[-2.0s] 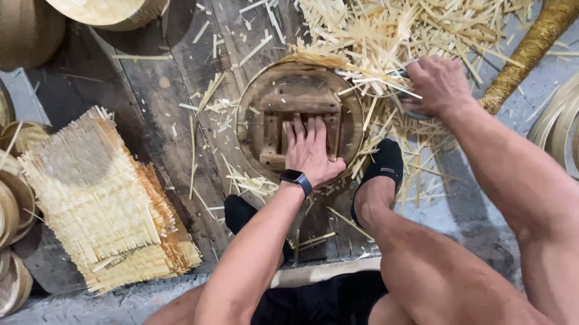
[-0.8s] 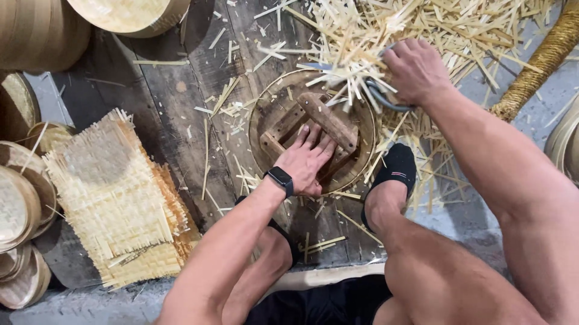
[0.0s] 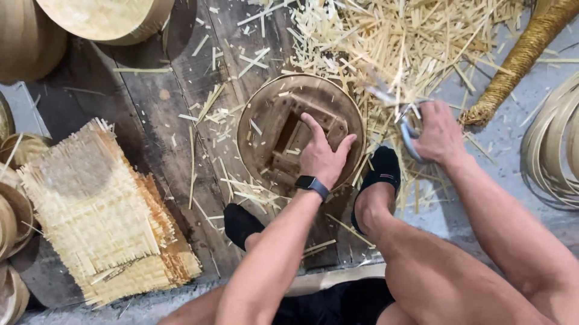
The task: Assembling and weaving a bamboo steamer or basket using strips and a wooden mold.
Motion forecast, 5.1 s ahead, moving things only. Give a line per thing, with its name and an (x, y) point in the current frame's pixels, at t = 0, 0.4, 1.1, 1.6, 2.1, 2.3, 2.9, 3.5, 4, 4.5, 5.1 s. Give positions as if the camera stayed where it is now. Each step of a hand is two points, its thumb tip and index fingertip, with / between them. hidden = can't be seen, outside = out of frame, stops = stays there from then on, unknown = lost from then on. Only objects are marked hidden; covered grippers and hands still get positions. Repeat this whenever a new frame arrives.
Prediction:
round wooden mold: (301, 135) (304, 136) (304, 142) (302, 138) (302, 137) (306, 136) (303, 101) (294, 110) (367, 148) (339, 132) (304, 113)
large metal scissors: (403, 110) (392, 114) (429, 93) stops
round woven bamboo tray: (301, 135) (307, 135) (308, 139) (306, 136) (300, 139) (302, 140) (299, 104) (239, 131) (178, 115) (271, 120) (280, 97)
left hand: (354, 139)/(302, 112) (355, 137)/(301, 113) (340, 84)/(328, 82) (261, 99)/(253, 102) (244, 154)/(243, 157) (249, 156)/(248, 159) (294, 169)/(291, 168) (249, 162)/(221, 153) (114, 140)/(150, 121) (250, 173)/(255, 163) (270, 174)/(285, 158)
right hand: (408, 123)/(423, 109) (394, 129)/(407, 131) (363, 131)/(365, 135) (359, 154)/(363, 150) (356, 159)/(360, 149) (360, 159)/(364, 144) (357, 132)/(363, 132) (294, 103)/(287, 95) (377, 133)/(358, 125) (370, 149)/(357, 149) (369, 158)/(363, 155)

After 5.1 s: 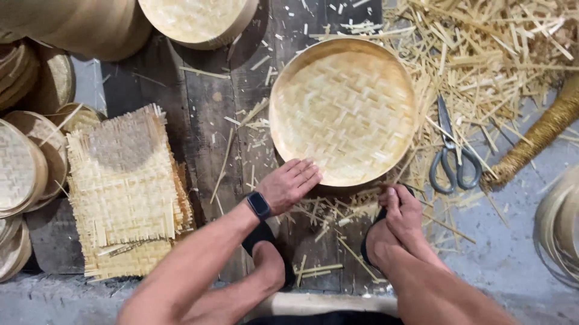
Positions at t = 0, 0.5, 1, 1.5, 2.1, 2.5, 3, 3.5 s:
round wooden mold: (348, 188) (348, 188) (348, 188) (333, 140) (324, 131) stops
round woven bamboo tray: (344, 112) outside outside (207, 24) stops
square woven bamboo mat: (123, 177) (123, 177) (123, 177) (123, 177) (102, 154) (329, 138) (326, 134) (355, 143)
left hand: (301, 185)/(320, 173) (214, 28)/(223, 18) (218, 42)/(226, 32) (198, 166)/(146, 149) (136, 189)/(126, 174) (315, 216)/(319, 199) (268, 149)/(262, 148) (338, 198)/(337, 198)
right hand: (389, 190)/(384, 188) (391, 196)/(385, 193) (392, 197)/(385, 194) (379, 176)/(374, 187) (368, 183)/(362, 191) (385, 154)/(388, 152) (368, 146)/(398, 121) (324, 176)/(324, 148)

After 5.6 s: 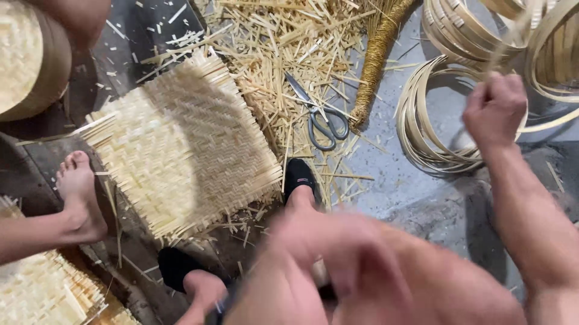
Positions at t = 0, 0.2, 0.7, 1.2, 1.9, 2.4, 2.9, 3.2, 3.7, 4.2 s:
square woven bamboo mat: (185, 144) (185, 144) (185, 144) (185, 144) (185, 144) (185, 144) (185, 144) (185, 144) (185, 144) (195, 123)
thin bamboo hoop: (543, 54) (519, 90) (156, 153) (182, 185) (149, 164) (186, 144) (194, 142) (194, 142) (193, 142) (192, 124)
left hand: (372, 257)/(365, 240) (222, 125)/(236, 109) (54, 176)/(88, 171) (73, 181)/(91, 199) (56, 187)/(86, 184) (134, 169)/(125, 161) (146, 166)/(139, 166) (148, 169)/(142, 170) (145, 174)/(140, 174) (155, 72)/(159, 67)
right hand: (481, 92)/(479, 98) (378, 143)/(365, 137) (242, 55)/(244, 57) (244, 74)/(265, 94) (238, 102)/(241, 109) (242, 106)/(240, 90) (247, 105)/(250, 97) (248, 108)/(254, 100) (250, 111)/(255, 101) (201, 198)/(177, 175)

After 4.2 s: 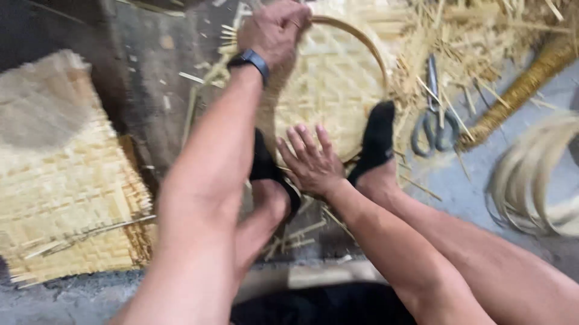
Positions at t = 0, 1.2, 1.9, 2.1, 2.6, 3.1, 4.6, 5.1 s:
large metal scissors: (433, 106) (433, 106) (433, 106) (433, 106) (420, 121) (411, 131) (364, 115) (361, 109)
square woven bamboo mat: (326, 90) (299, 115) (275, 104) (268, 127) (304, 173) (304, 144) stops
thin bamboo hoop: (321, 90) (298, 115) (275, 104) (268, 127) (305, 167) (304, 144) stops
left hand: (304, 12)/(305, 7) (247, 43)/(250, 63) (167, 94)/(176, 105) (176, 101)/(193, 112) (167, 119)/(198, 108) (301, 121)/(235, 116) (332, 158)/(315, 107) (322, 177)/(330, 122)
right hand: (283, 168)/(276, 136) (356, 44)/(354, 64) (380, 96)/(374, 96) (349, 102)/(335, 108) (428, 116)/(384, 108) (404, 148)/(424, 139) (369, 128)/(392, 119) (370, 127)/(387, 113)

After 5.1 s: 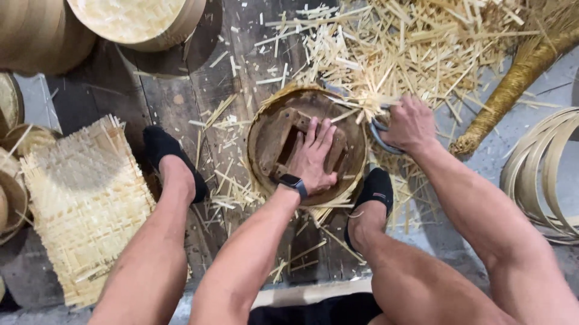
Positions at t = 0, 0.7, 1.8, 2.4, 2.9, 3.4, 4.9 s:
large metal scissors: (371, 110) (369, 107) (357, 100) (362, 109) (361, 111) (369, 112) (387, 123)
left hand: (332, 178)/(331, 126) (342, 153)/(302, 129) (324, 186)/(313, 137) (310, 194)/(313, 146) (335, 148)/(290, 118) (333, 173)/(315, 121) (325, 167)/(316, 119)
right hand: (378, 127)/(395, 110) (376, 123)/(394, 112) (369, 114)/(389, 101) (373, 125)/(389, 113) (369, 125)/(386, 112) (378, 120)/(395, 116) (390, 145)/(406, 125)

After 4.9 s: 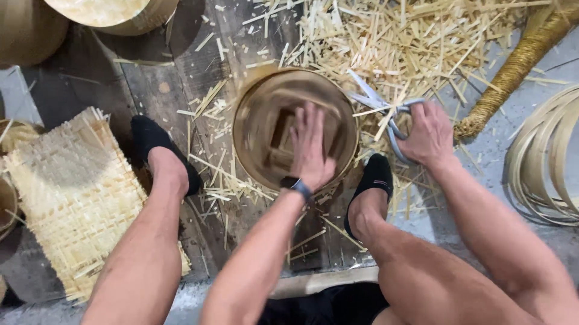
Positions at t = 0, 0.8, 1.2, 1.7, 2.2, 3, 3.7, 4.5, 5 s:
round wooden mold: (295, 130) (295, 135) (297, 135) (297, 138) (299, 142) (291, 146) (297, 137) (301, 114) (279, 94)
large metal scissors: (387, 107) (354, 91) (347, 83) (353, 87) (419, 84) (424, 83) stops
square woven bamboo mat: (295, 130) (295, 135) (297, 135) (297, 138) (299, 142) (291, 146) (297, 137) (301, 114) (271, 94)
thin bamboo hoop: (295, 130) (295, 135) (297, 135) (297, 138) (299, 142) (291, 146) (297, 137) (301, 114) (271, 94)
left hand: (322, 157)/(310, 107) (336, 145)/(302, 119) (334, 162)/(311, 126) (320, 181)/(316, 137) (303, 85)/(296, 88) (263, 91)/(248, 104) (241, 128)/(235, 124) (297, 177)/(291, 177) (267, 153)/(240, 149)
right hand: (391, 130)/(409, 107) (365, 105)/(385, 94) (367, 101)/(376, 82) (367, 102)/(384, 87) (406, 121)/(429, 107) (347, 148)/(352, 152) (350, 149)/(354, 149) (358, 132)/(365, 136) (278, 129)/(282, 106)

